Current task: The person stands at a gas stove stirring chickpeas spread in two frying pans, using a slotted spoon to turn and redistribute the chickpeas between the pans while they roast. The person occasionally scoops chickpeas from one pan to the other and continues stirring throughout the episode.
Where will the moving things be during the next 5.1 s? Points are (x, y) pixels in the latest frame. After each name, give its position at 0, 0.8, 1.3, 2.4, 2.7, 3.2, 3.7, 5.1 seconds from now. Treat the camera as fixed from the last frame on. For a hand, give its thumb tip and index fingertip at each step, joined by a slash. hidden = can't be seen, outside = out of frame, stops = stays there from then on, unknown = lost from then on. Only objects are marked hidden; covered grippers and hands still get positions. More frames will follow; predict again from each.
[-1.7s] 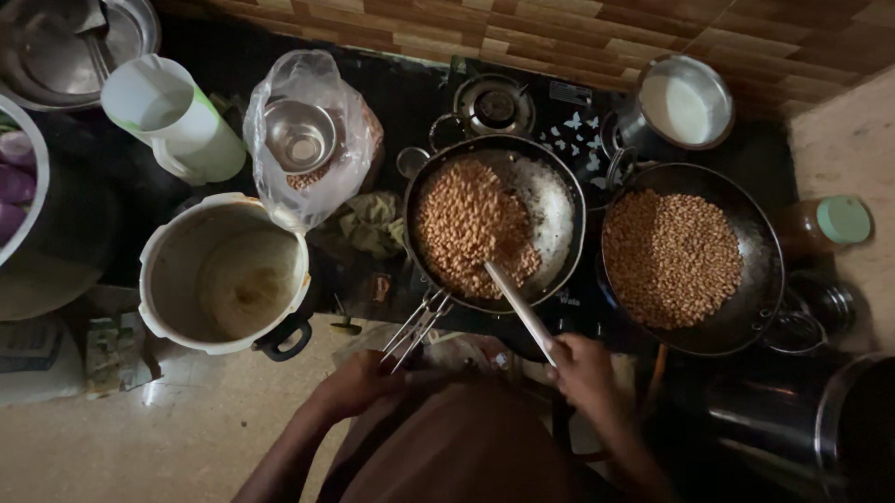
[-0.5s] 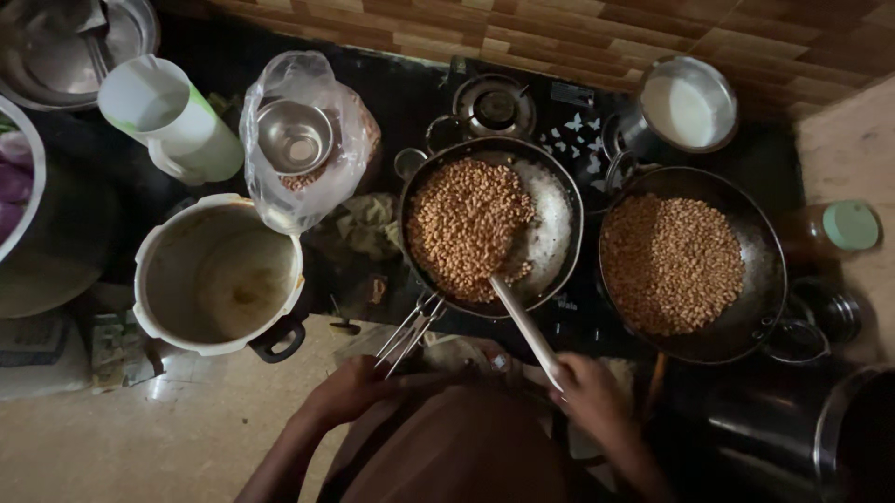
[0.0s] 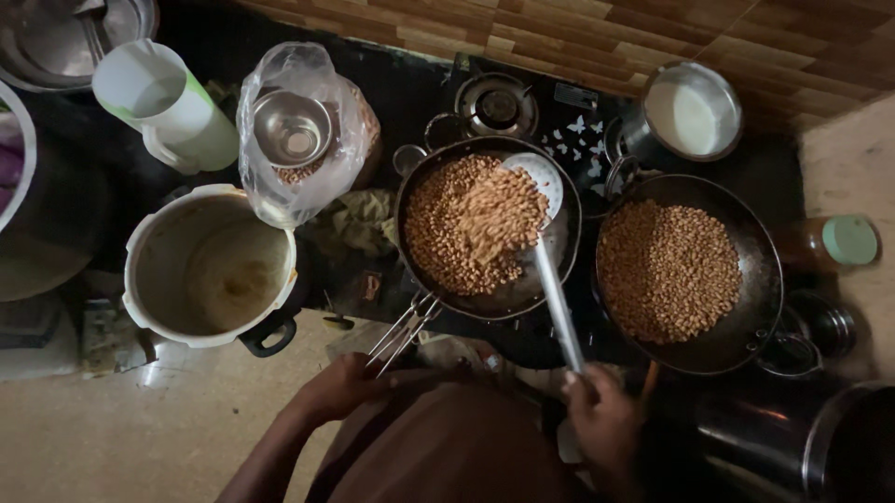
slotted metal spoon: (552, 286) (506, 305) (477, 328) (527, 288) (553, 274) (531, 281) (554, 286) (519, 301)
left hand: (393, 384)/(376, 388) (397, 385)/(382, 386) (398, 383)/(379, 388) (398, 385)/(396, 379) (396, 383)/(386, 386) (393, 381)/(379, 389) (393, 381)/(371, 388) (393, 380)/(371, 391)
right hand: (571, 373)/(575, 371) (528, 348)/(521, 350) (533, 396)/(517, 399) (547, 351)/(561, 356) (567, 365)/(581, 366) (562, 371)/(567, 363) (583, 378)/(586, 369) (560, 382)/(551, 381)

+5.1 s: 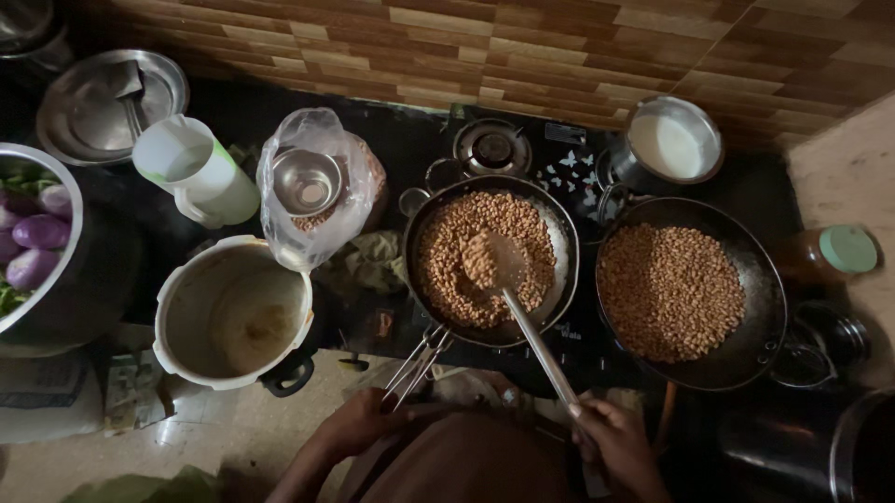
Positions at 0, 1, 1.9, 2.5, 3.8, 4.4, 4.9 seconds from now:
slotted metal spoon: (529, 330) (538, 310) (628, 348) (581, 284) (553, 302) (520, 339) (529, 326)
left hand: (409, 415)/(388, 429) (406, 421)/(388, 426) (395, 422)/(381, 430) (405, 422)/(385, 431) (412, 421)/(393, 426) (415, 415)/(399, 422) (417, 414)/(405, 417)
right hand: (576, 409)/(568, 409) (577, 397)/(575, 403) (649, 430)/(630, 445) (608, 384)/(623, 356) (593, 399)/(599, 393) (558, 394)/(559, 394) (581, 405)/(561, 413)

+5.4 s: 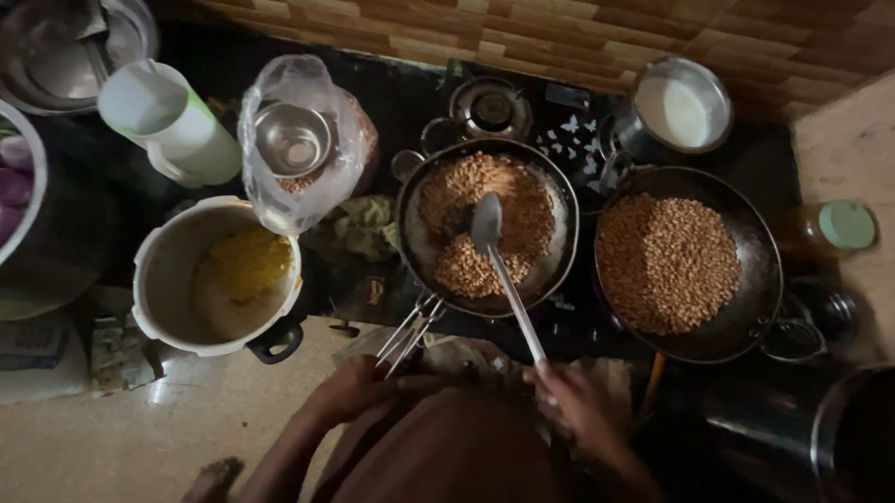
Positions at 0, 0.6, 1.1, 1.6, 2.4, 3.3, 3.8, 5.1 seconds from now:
slotted metal spoon: (513, 296) (540, 290) (538, 296) (546, 272) (565, 269) (553, 261) (581, 276) (572, 267)
right hand: (545, 366)/(529, 381) (576, 349)/(591, 350) (563, 370)/(573, 367) (575, 364)/(588, 360) (596, 360)/(603, 352) (591, 310)/(583, 294) (614, 336)/(609, 322) (601, 359)/(609, 354)

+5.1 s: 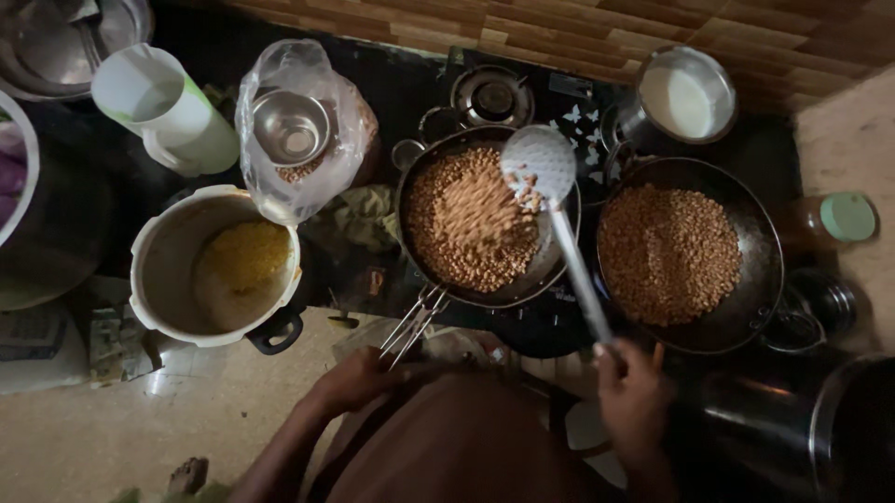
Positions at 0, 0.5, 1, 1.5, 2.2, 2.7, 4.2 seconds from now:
slotted metal spoon: (573, 258) (514, 304) (517, 293) (525, 287) (533, 269) (549, 268) (701, 307)
steel wire pan tongs: (413, 324) (413, 324) (414, 323) (410, 319) (418, 325) (410, 318) (545, 320)
left hand: (409, 374)/(394, 383) (408, 374)/(393, 383) (408, 375)/(392, 380) (403, 373)/(387, 372) (418, 377)/(405, 379) (402, 368)/(386, 372) (512, 378)/(517, 360)
right hand: (601, 350)/(609, 346) (544, 376)/(544, 361) (572, 380)/(548, 385) (564, 360)/(539, 369) (558, 322)/(575, 323) (572, 333)/(578, 344) (737, 428)/(702, 428)

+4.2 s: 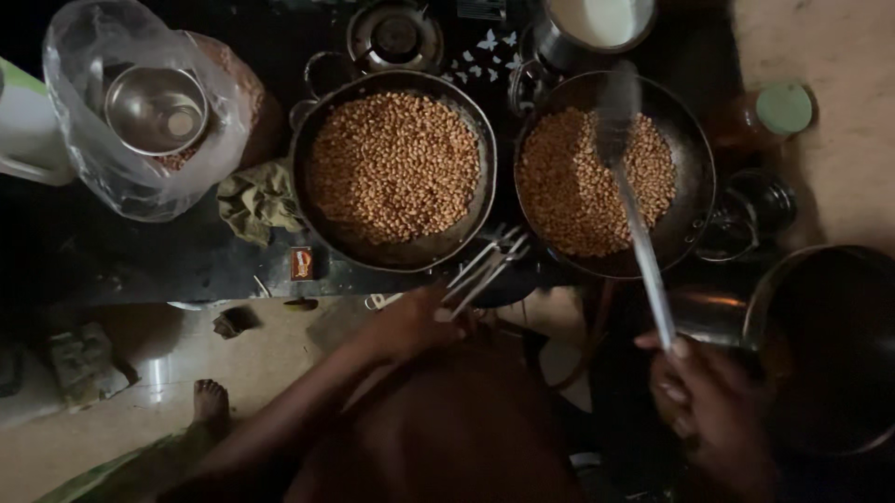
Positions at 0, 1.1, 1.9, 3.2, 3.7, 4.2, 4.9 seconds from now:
slotted metal spoon: (636, 231) (621, 253) (610, 277) (671, 277) (597, 258) (698, 272) (593, 257)
left hand: (456, 336)/(463, 317) (482, 328)/(453, 328) stops
right hand: (678, 346)/(648, 351) (634, 306)/(640, 316) (620, 338)/(631, 352) (684, 374)/(688, 380) (599, 313)/(606, 314) (703, 367)/(706, 372) (612, 321)/(584, 322)

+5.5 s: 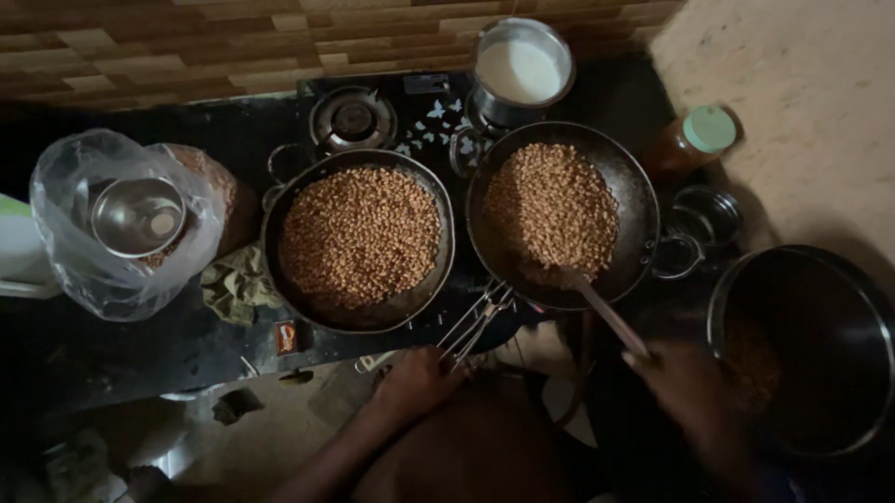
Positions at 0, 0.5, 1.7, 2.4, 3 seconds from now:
slotted metal spoon: (598, 305) (614, 272) (569, 284) (591, 313) (552, 291)
right hand: (623, 357)/(637, 366) (621, 374)/(630, 378) (582, 334)/(585, 345) (620, 382)/(628, 396) (621, 373)/(603, 399)

